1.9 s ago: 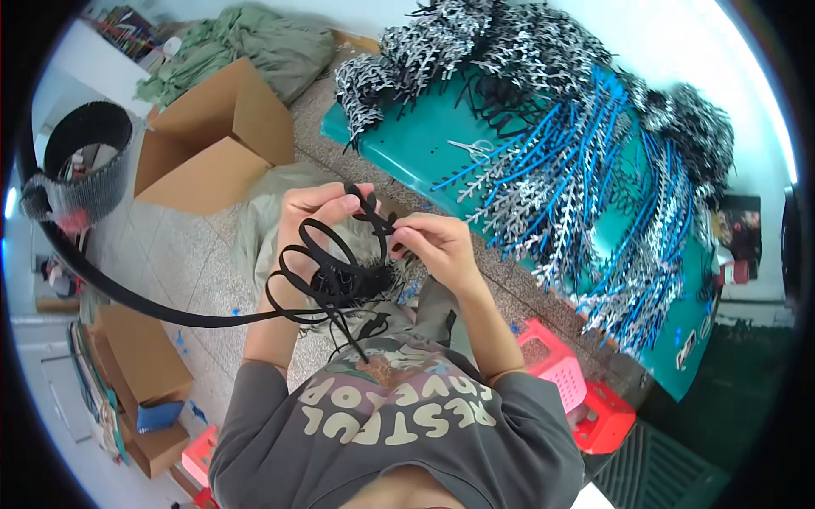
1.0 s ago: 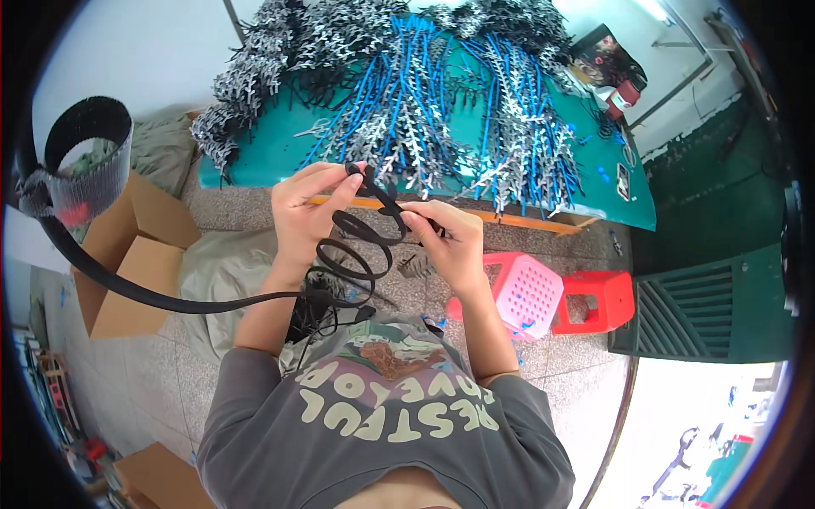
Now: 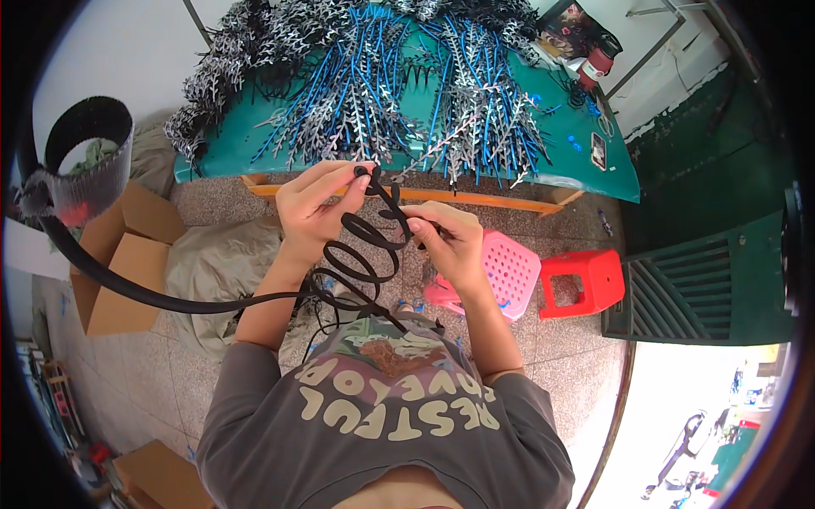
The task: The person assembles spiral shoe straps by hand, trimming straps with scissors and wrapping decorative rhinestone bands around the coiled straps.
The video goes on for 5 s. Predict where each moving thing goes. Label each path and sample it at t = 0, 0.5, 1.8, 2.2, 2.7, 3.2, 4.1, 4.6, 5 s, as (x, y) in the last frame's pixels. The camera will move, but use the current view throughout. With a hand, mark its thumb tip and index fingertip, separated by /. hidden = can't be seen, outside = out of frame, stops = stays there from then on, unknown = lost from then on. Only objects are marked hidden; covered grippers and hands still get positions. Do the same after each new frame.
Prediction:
black spiral strap: (364, 246) (348, 234) (346, 233) (349, 242) (323, 229) (319, 251) (344, 237) (289, 211) (297, 227)
leaf-shaped rhinestone band: (396, 210) (384, 191) (380, 199) (389, 208) (363, 172) (343, 208) (376, 209) (322, 161) (329, 198)
left hand: (361, 177)/(360, 164) (345, 180)/(362, 148) (361, 181)/(342, 179) (336, 200)/(338, 184) (345, 177)/(340, 197) (321, 190)/(316, 188) (330, 206)/(335, 190) (326, 162)/(318, 176) (298, 175)/(307, 174)
right hand: (407, 224)/(405, 207) (389, 198)/(383, 202) (388, 218)/(389, 226) (382, 221)/(378, 229) (402, 203)/(375, 232) (410, 227)/(380, 252) (375, 216)/(373, 223) (381, 198)/(362, 236) (416, 215)/(392, 255)

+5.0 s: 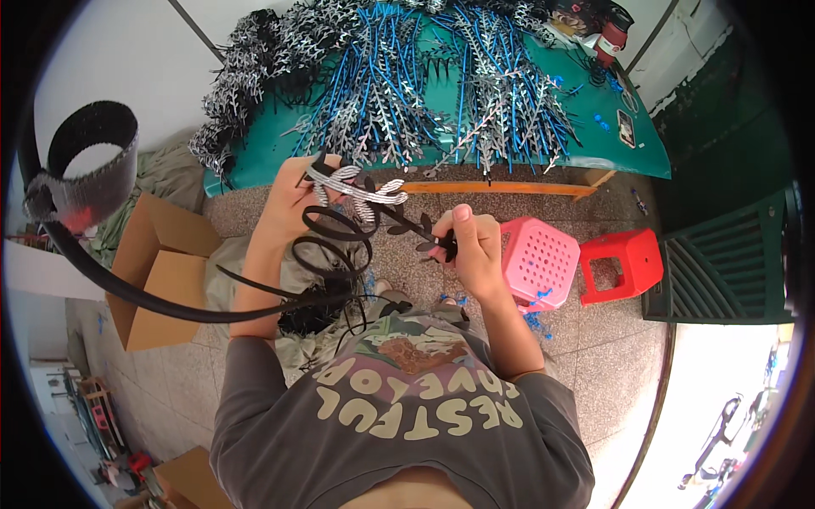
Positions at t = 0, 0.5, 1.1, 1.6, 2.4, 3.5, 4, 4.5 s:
black spiral strap: (337, 227) (369, 226) (381, 218) (419, 200) (370, 216) (405, 211) (430, 200) (368, 189)
leaf-shaped rhinestone band: (367, 195) (396, 194) (414, 191) (449, 167) (402, 185) (431, 180) (452, 168) (396, 158)
left hand: (333, 175)/(343, 173) (358, 181)/(349, 172) (377, 181)/(366, 178) (395, 185)/(400, 183) (357, 161)/(381, 156) (392, 164)/(386, 155) (397, 188)/(414, 184) (370, 147)/(390, 132)
right hand: (456, 204)/(435, 246) (448, 222)/(437, 232) (416, 208)/(415, 222) (428, 183)/(422, 192) (471, 194)/(447, 224) (447, 203)/(438, 211) (429, 180)/(421, 180) (446, 183)/(424, 206)

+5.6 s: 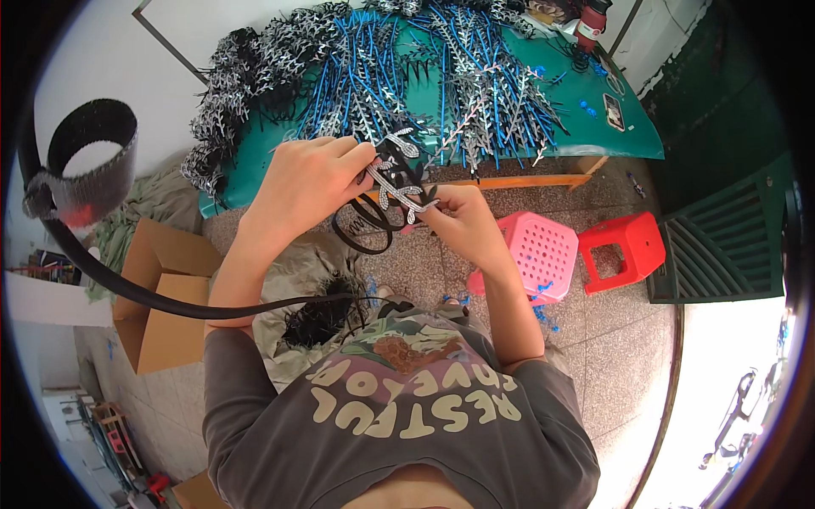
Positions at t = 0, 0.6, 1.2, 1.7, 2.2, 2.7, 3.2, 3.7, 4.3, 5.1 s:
black spiral strap: (376, 204) (373, 209) (364, 196) (378, 202) (394, 207) (365, 198) (379, 199) (378, 199) (380, 196) (414, 239)
leaf-shaped rhinestone band: (399, 187) (397, 184) (379, 169) (404, 176) (419, 185) (382, 176) (394, 183) (392, 180) (396, 186) (480, 204)
left hand: (365, 171)/(353, 165) (360, 209)/(370, 190) (353, 171)/(358, 165) (356, 173)/(359, 162) (342, 176)/(350, 170) (349, 193)/(348, 184) (350, 185)/(351, 173) (344, 187)/(349, 168) (365, 187)/(349, 195) (411, 246)/(405, 256)
right hand: (417, 208)/(411, 214) (389, 203)/(380, 196) (426, 202)/(424, 217) (423, 209)/(423, 213) (396, 216)/(394, 202) (417, 200)/(407, 225) (423, 217)/(417, 212) (423, 217)/(419, 212) (438, 235)/(403, 210) (437, 211)/(420, 194)

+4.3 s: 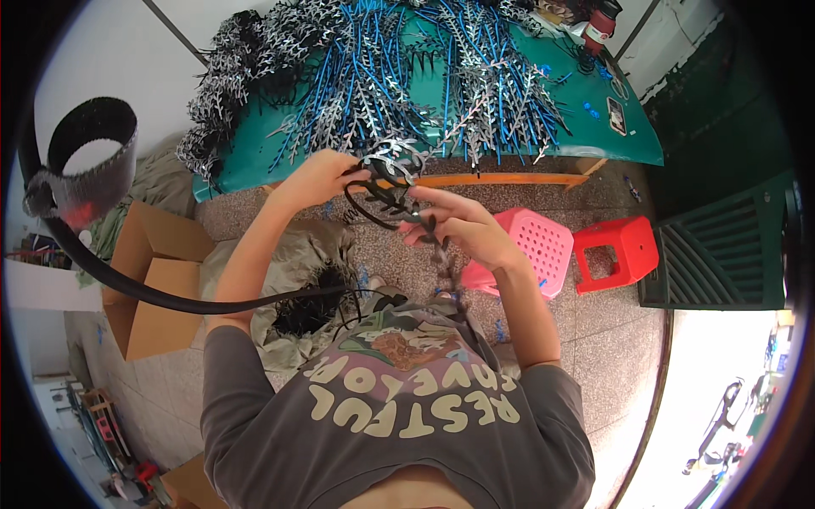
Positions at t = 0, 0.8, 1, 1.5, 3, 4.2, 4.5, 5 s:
black spiral strap: (382, 185) (415, 230) (409, 237) (422, 256) (331, 182) (244, 181) (247, 178) (265, 163)
leaf-shaped rhinestone band: (400, 176) (485, 197) (464, 204) (432, 208) (350, 158) (247, 162) (246, 160) (261, 140)
left hand: (367, 175)/(351, 182) (411, 237)/(405, 247) (413, 251)/(408, 258) (419, 266)/(405, 274) (299, 189)/(296, 172) (237, 210)/(232, 200) (235, 213)/(234, 199) (253, 177)/(259, 163)
right hand: (442, 227)/(408, 200) (443, 203)/(427, 185) (446, 225)/(436, 203) (424, 194)/(441, 190) (344, 157)/(345, 147) (253, 141)/(251, 135) (240, 148)/(236, 142) (257, 142)/(256, 137)

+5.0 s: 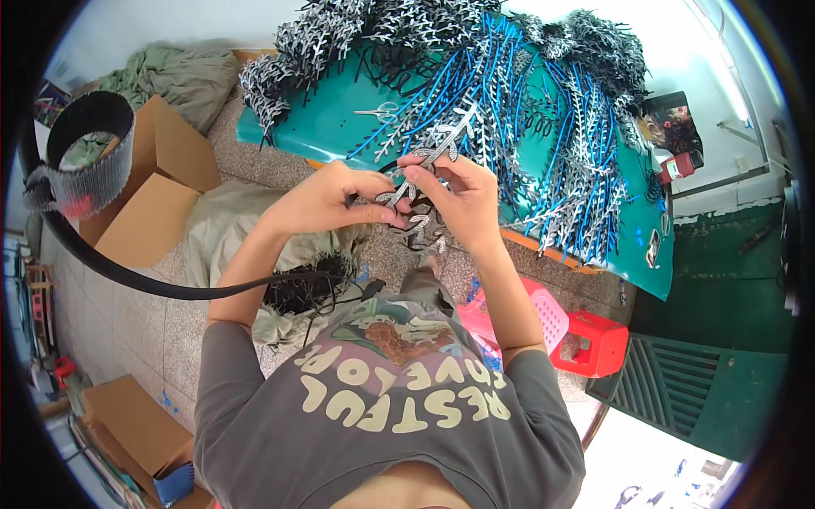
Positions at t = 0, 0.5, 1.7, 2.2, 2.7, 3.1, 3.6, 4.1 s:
black spiral strap: (414, 214) (405, 219) (419, 208) (426, 228) (416, 212) (433, 217) (432, 218) (426, 229)
leaf-shaped rhinestone band: (419, 178) (415, 191) (446, 190) (440, 208) (429, 197) (438, 204) (434, 205) (431, 214)
left hand: (391, 225)/(400, 205) (386, 237)/(393, 222) (396, 223)/(402, 215) (388, 259)/(384, 246) (393, 225)/(407, 216) (397, 223)/(405, 213) (389, 238)/(396, 225) (389, 244)/(393, 234)
right hand: (411, 176)/(411, 167) (408, 185)/(407, 172) (448, 191)/(468, 147) (453, 185)/(444, 178) (422, 193)/(425, 180) (461, 194)/(466, 177) (456, 183)/(453, 177) (455, 184)/(449, 176)

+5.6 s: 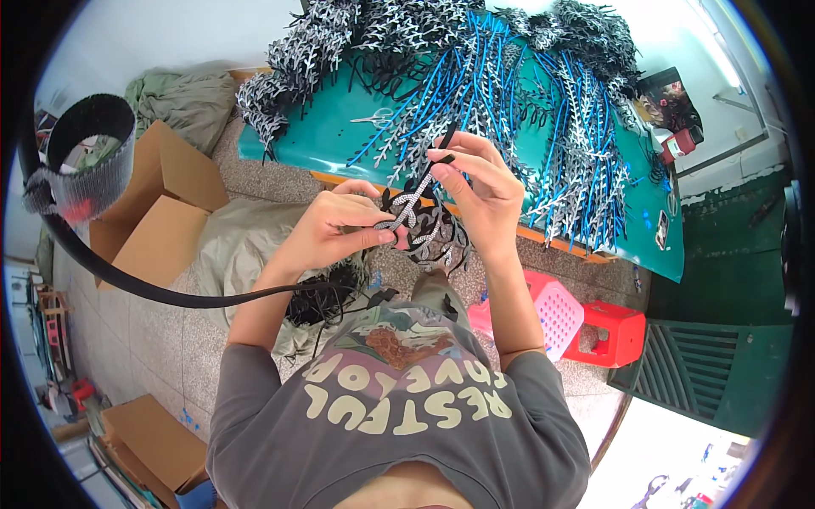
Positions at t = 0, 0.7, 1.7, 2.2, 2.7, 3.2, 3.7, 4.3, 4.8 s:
black spiral strap: (428, 229) (446, 197) hidden hidden hidden hidden hidden hidden hidden
leaf-shaped rhinestone band: (418, 214) (436, 182) hidden hidden hidden hidden hidden hidden hidden
rhinestone band with blue backing: hidden hidden (514, 76) (505, 39) (362, 34) (385, 208) (405, 277) (441, 225) (555, 152)
left hand: (390, 240)/(394, 235) (414, 199)/(420, 199) (497, 43)/(489, 58) outside outside (257, 217)/(275, 226) (367, 240)/(388, 242) (406, 83)/(439, 75) (461, 120)/(453, 127)
right hand: (433, 173)/(438, 155) (471, 123)/(470, 114) (517, 70)/(510, 70) (485, 118)/(493, 104) (539, 143)/(528, 146) (364, 143)/(345, 147) (427, 295)/(417, 282) (493, 306)/(489, 299) (641, 207)/(641, 191)

